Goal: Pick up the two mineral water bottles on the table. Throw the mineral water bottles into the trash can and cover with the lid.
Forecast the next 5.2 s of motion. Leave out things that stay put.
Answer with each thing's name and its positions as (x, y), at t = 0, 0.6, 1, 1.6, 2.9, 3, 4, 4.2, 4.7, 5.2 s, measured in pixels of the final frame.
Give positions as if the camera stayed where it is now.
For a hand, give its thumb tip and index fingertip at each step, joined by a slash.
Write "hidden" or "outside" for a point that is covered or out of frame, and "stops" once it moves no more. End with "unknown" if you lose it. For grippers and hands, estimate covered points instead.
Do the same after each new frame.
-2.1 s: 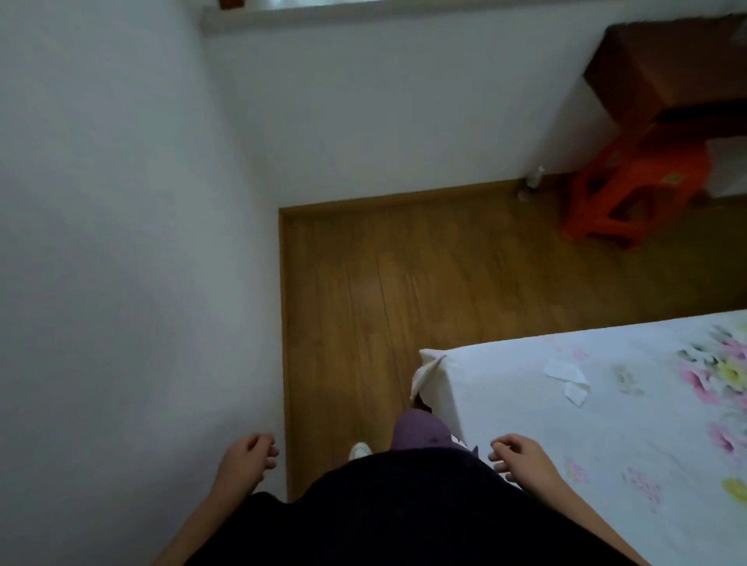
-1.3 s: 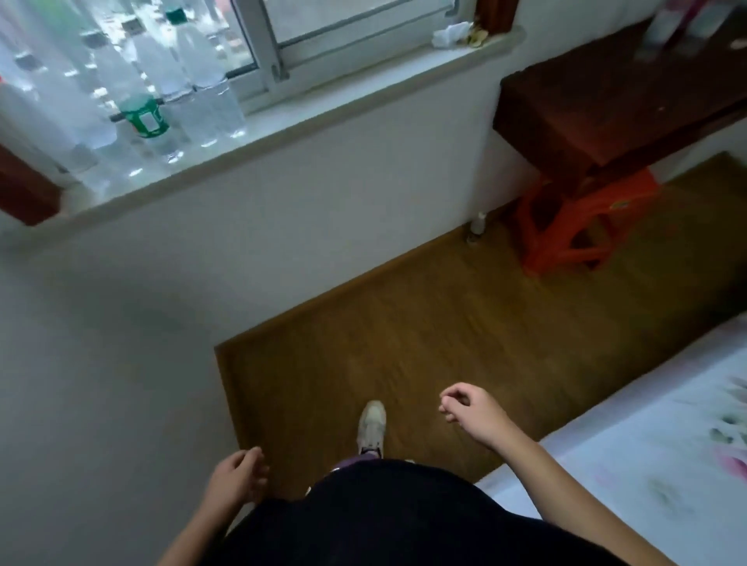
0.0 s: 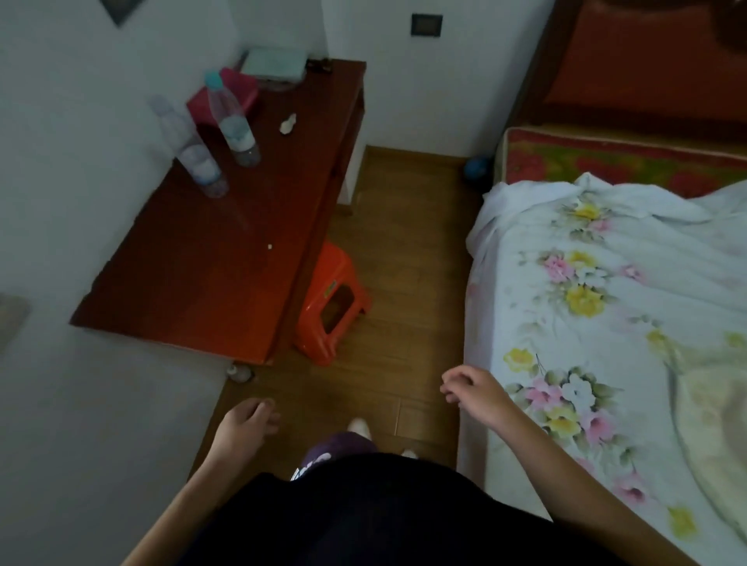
clear water bottle with white cap: (193, 152) (193, 152) (193, 152) (190, 147) outside outside outside outside outside outside
clear water bottle with teal cap: (233, 121) (233, 121) (233, 121) (234, 126) (263, 485) (267, 511) outside outside outside hidden
left hand: (270, 404)/(278, 409) (206, 239)/(214, 238) (196, 174)/(182, 186) (206, 133)/(183, 136) outside outside outside outside outside outside
right hand: (446, 383)/(440, 385) (326, 193)/(324, 195) (265, 129)/(267, 126) (231, 125)/(230, 111) (279, 507)/(238, 508) (284, 534)/(243, 540) outside outside outside unknown

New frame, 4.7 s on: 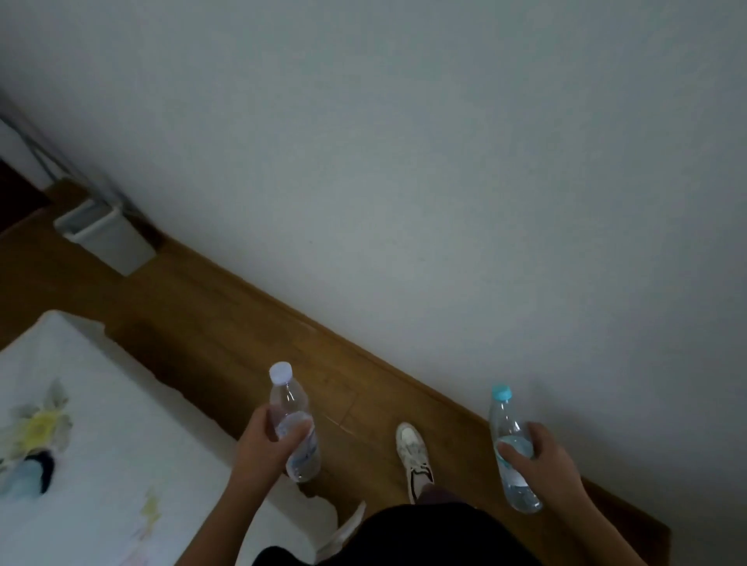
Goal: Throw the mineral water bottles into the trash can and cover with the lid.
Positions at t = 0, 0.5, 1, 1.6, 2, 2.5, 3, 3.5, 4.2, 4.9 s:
clear water bottle with white cap: (293, 424) (178, 463) (67, 404) outside outside outside outside outside outside (57, 193)
clear water bottle with teal cap: (514, 450) (326, 300) (224, 261) (94, 200) outside outside outside outside outside (62, 193)
left hand: (307, 429)/(289, 427) (199, 450)/(181, 478) (80, 388)/(62, 416) outside outside outside outside outside outside (53, 195)/(63, 191)
right hand: (495, 446)/(515, 431) (320, 309)/(325, 294) (219, 271)/(233, 259) (98, 212)/(105, 205) outside/(15, 193) outside/(1, 158) outside outside outside (59, 198)/(80, 199)

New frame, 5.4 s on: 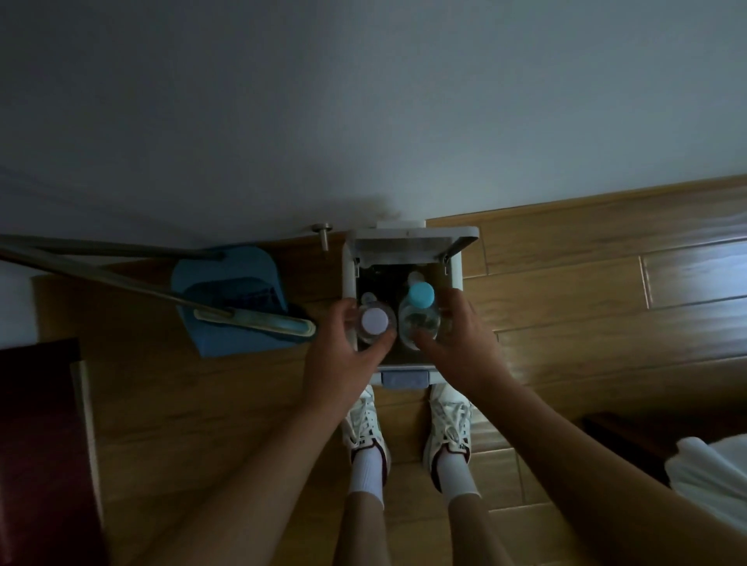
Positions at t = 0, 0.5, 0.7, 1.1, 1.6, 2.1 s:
clear water bottle with white cap: (375, 323) (390, 313) (390, 313) (390, 313) hidden hidden
gray trash can lid: (411, 244) (411, 244) (411, 244) (395, 257) (401, 308) (398, 315)
left hand: (393, 331)/(363, 303) (357, 346)/(354, 344) (312, 374)/(313, 381) (288, 407)/(282, 401) (277, 451)/(284, 454) (259, 471)/(265, 475)
right hand: (409, 328)/(430, 296) (428, 335)/(431, 313) (437, 284)/(432, 266) (415, 278)/(412, 254) (405, 413)/(401, 357) (406, 441)/(400, 397)

